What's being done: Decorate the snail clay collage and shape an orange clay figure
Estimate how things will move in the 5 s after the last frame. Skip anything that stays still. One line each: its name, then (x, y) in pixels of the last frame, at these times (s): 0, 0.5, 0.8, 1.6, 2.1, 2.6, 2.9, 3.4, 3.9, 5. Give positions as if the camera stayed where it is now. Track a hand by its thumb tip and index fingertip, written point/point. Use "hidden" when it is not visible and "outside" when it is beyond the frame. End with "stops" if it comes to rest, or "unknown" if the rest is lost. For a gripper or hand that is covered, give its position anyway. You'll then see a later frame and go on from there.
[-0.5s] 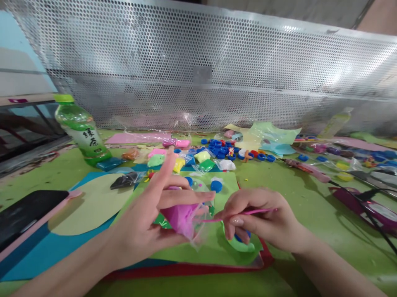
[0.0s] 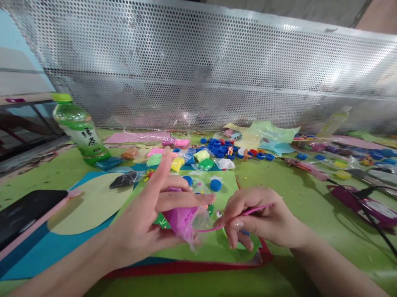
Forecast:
magenta clay in a clear plastic bag: (184, 220) (183, 219) (182, 215) (185, 211) (179, 205) (184, 209) (183, 214) (184, 215) (187, 217) (179, 206)
thin pink sculpting tool: (234, 218) (234, 223) (233, 222) (222, 204) (226, 196) (221, 206) (219, 204) (227, 209) (220, 210) (236, 197)
left hand: (200, 232)/(192, 159) (197, 225)/(174, 149) (195, 213)/(211, 189) (188, 205)/(200, 170) (194, 209)/(169, 143) (191, 206)/(182, 153) (193, 214)/(181, 157) (198, 229)/(183, 155) (198, 225)/(189, 163) (193, 215)/(174, 148)
right hand: (231, 226)/(228, 230) (235, 231)/(233, 240) (234, 225)/(232, 233) (215, 202)/(220, 214) (222, 194)/(222, 205) (220, 198)/(222, 213) (222, 194)/(225, 207) (223, 209)/(221, 219) (220, 198)/(227, 213) (232, 196)/(224, 199)

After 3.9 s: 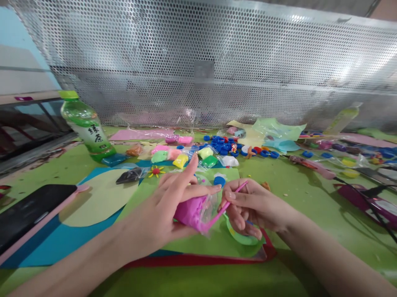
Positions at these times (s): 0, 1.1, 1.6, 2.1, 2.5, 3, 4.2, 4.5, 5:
magenta clay in a clear plastic bag: (193, 211) (186, 200) (187, 212) (190, 215) (192, 215) (194, 213) (194, 213) (192, 215) (192, 224)
thin pink sculpting tool: (226, 205) (242, 192) (251, 211) (258, 208) (255, 199) (235, 202) (228, 198) (228, 198) (234, 209)
left hand: (204, 220)/(196, 158) (199, 210)/(180, 143) (197, 240)/(192, 156) (199, 244)/(199, 162) (208, 238)/(196, 156) (203, 219)/(206, 166) (201, 213)/(200, 168) (207, 229)/(198, 159) (207, 253)/(195, 158)
right hand: (226, 194)/(233, 209) (238, 192)/(230, 194) (259, 215)/(247, 210) (250, 210)/(242, 211) (246, 198)/(246, 208) (240, 197)/(244, 208) (234, 187)/(235, 199) (234, 191)/(235, 199) (242, 204)/(240, 210)

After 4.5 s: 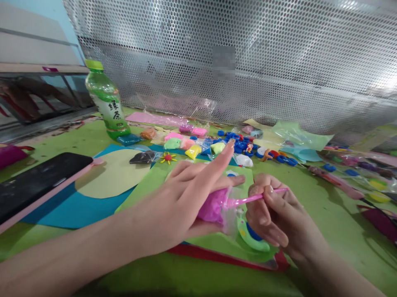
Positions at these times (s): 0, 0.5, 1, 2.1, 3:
magenta clay in a clear plastic bag: (215, 208) (215, 218) (213, 210) (203, 191) (208, 213)
thin pink sculpting tool: (256, 197) (264, 211) (285, 199) (280, 195) (267, 209)
left hand: (225, 225)/(234, 148) (226, 251)/(225, 147) (230, 244)/(216, 152) (227, 212)/(209, 141) (228, 238)/(218, 153)
right hand: (263, 191)/(266, 200) (275, 207)/(275, 213) (298, 192)/(302, 198) (283, 202)/(280, 197) (259, 213)/(252, 222)

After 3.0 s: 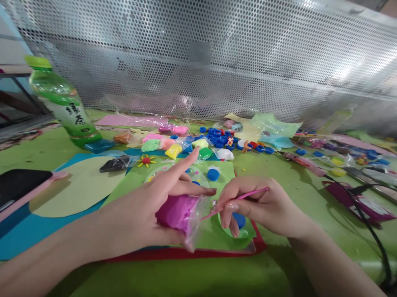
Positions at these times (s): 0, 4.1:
magenta clay in a clear plastic bag: (179, 214) (182, 232)
thin pink sculpting tool: (233, 201) (227, 222)
left hand: (199, 236)/(190, 152) (182, 248)/(195, 157)
right hand: (225, 207)/(220, 216) (222, 214)/(227, 237)

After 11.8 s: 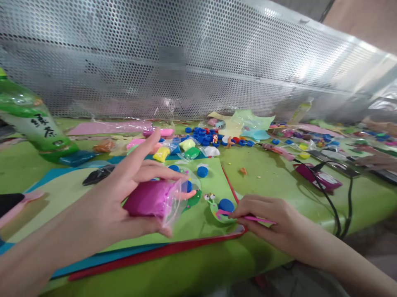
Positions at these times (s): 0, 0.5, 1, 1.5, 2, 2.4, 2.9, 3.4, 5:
magenta clay in a clear plastic bag: (154, 200) (152, 201) (150, 201) (135, 169) (154, 177) (186, 195) (188, 194) (186, 211) (81, 147)
thin pink sculpting tool: (247, 218) (247, 219) (249, 218) (215, 136) (216, 158) (216, 188) (218, 190) (216, 193) (217, 156)
left hand: (170, 212)/(169, 179) (170, 218)/(170, 169) (169, 214)/(151, 135) (145, 173)/(156, 149) (166, 172)/(166, 167) (191, 187)/(186, 194) (180, 194)/(185, 192) (183, 200)/(184, 199) (93, 140)/(80, 133)
right hand: (243, 219)/(233, 222) (242, 221)/(232, 225) (246, 221)/(234, 223) (210, 141)/(208, 146) (208, 154)/(200, 159) (195, 201)/(202, 193) (202, 192)/(208, 199) (198, 202)/(202, 197) (212, 159)/(202, 151)

